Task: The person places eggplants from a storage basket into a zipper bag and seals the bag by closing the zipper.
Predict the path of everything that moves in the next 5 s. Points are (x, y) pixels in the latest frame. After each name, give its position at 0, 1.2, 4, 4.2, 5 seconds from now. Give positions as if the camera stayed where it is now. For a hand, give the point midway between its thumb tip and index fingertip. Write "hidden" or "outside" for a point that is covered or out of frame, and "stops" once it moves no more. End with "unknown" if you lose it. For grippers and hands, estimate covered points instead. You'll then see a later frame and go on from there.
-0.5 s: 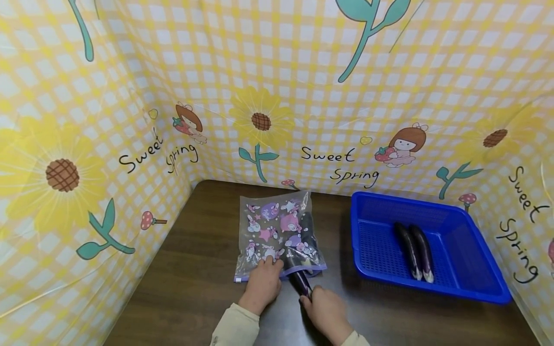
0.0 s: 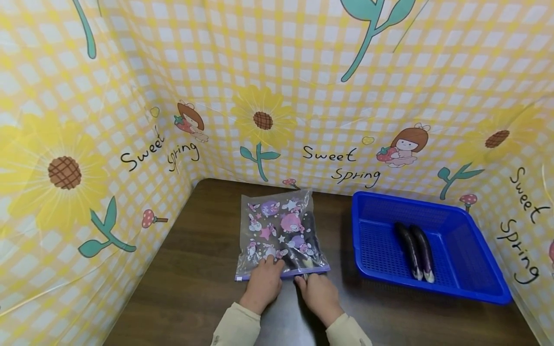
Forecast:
dark purple eggplant: (409, 250) (409, 250) (406, 248) (405, 247) (393, 253)
left hand: (271, 270) (271, 270) (260, 268) stops
right hand: (294, 281) (296, 280) (384, 239) (382, 237) (366, 237)

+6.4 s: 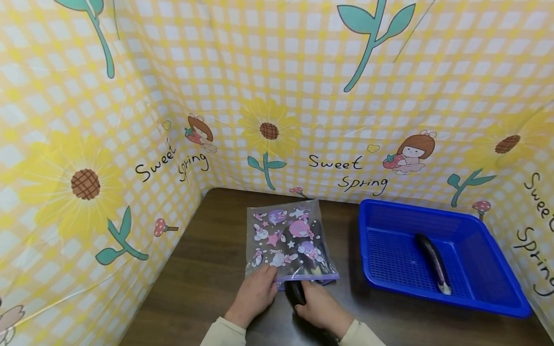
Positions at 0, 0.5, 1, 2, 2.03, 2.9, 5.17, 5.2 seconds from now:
dark purple eggplant: (306, 309) (300, 298) (297, 289) (296, 273) (296, 272) (293, 264) stops

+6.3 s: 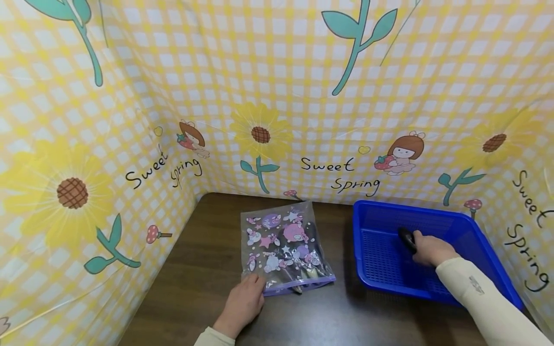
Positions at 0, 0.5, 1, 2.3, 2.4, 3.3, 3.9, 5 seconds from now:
dark purple eggplant: (424, 254) (416, 251) (405, 257) (352, 278) (348, 280) (301, 315) (283, 306) (282, 294)
right hand: (404, 244) (394, 242) (382, 250) (333, 269) (329, 272) (286, 309) (269, 300) (284, 311)

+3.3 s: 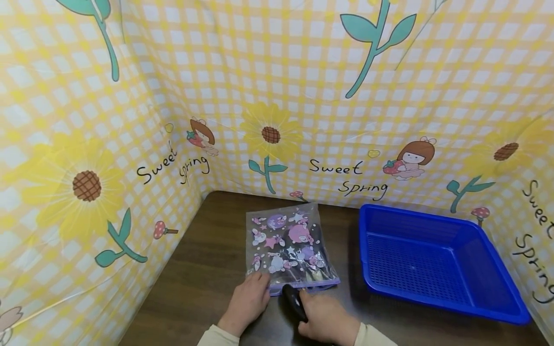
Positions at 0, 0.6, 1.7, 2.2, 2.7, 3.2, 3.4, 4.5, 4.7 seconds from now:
dark purple eggplant: (306, 316) (288, 307) (287, 295) (281, 274) (279, 262) (278, 260) (278, 261) hidden hidden
left hand: (258, 287) (259, 287) (259, 288) (259, 288) (262, 288) (262, 287) (256, 287) (241, 290) (242, 290)
right hand: (291, 309) (273, 300) (288, 312) (283, 295) (287, 289) (284, 286) (283, 296) (241, 292) (243, 293)

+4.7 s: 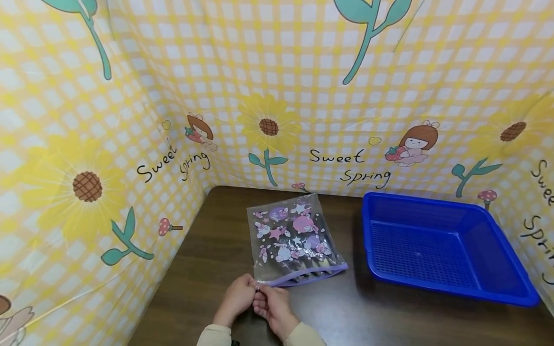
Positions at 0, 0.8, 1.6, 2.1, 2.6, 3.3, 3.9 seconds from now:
left hand: (247, 283) (260, 283) (260, 283) (263, 279) (266, 279) (261, 280) (253, 278)
right hand: (248, 286) (262, 285) (275, 280) (294, 273) (295, 274) (314, 269) (331, 269)

